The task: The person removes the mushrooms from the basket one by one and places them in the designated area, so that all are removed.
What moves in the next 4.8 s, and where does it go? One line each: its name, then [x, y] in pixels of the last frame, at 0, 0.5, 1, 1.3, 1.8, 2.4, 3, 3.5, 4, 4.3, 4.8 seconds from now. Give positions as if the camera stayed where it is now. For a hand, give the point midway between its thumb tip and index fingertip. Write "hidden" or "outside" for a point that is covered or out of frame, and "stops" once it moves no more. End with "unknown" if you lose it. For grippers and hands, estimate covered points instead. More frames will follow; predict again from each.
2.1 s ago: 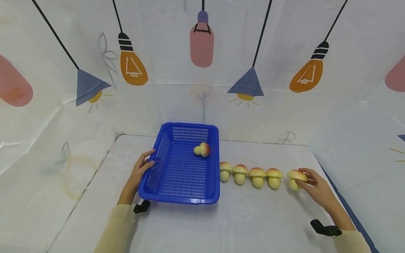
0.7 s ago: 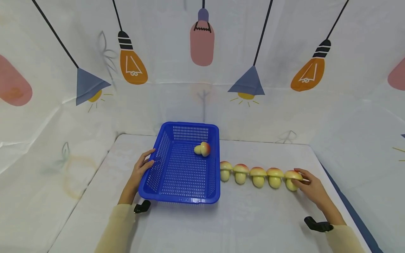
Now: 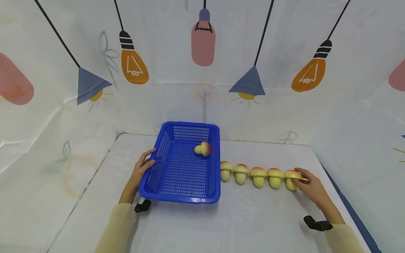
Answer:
right hand: [296, 176] [297, 176] [299, 177] [300, 176] [306, 172] [296, 161] [275, 153] [254, 152] [233, 146] [215, 139] [200, 140]

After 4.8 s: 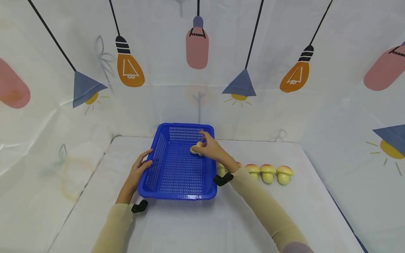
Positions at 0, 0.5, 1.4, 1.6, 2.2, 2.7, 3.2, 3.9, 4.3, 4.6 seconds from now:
yellow toy mushroom with red-tipped cap: [197, 148] [194, 151] [187, 156] [187, 155] [186, 155] [186, 155] stops
right hand: [196, 140] [192, 142] [184, 153] [187, 153] [185, 153] [184, 153] [184, 153] [182, 153] stops

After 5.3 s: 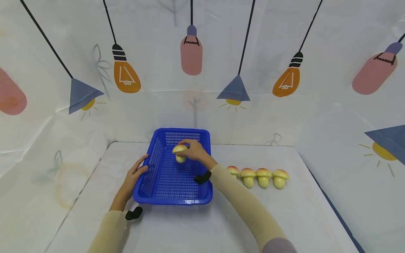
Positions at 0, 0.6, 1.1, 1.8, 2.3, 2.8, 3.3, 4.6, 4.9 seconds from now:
yellow toy mushroom with red-tipped cap: [180, 153] [189, 146] [205, 143] [227, 143] [241, 148] [255, 154] [272, 160] [292, 169] [291, 169]
right hand: [177, 150] [186, 144] [203, 139] [227, 140] [240, 145] [256, 150] [274, 156] [295, 166] [295, 167]

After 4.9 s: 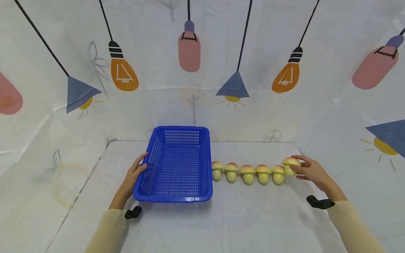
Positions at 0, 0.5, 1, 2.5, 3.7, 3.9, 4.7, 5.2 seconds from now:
yellow toy mushroom with red-tipped cap: [291, 166] [301, 171] [299, 180] [294, 175] [293, 179] stops
left hand: [144, 159] [144, 159] [144, 159] [142, 158] [107, 167] [106, 164] [116, 159] [117, 162]
right hand: [294, 164] [306, 169] [303, 178] [299, 171] [284, 152] [277, 148] [275, 150] [279, 154]

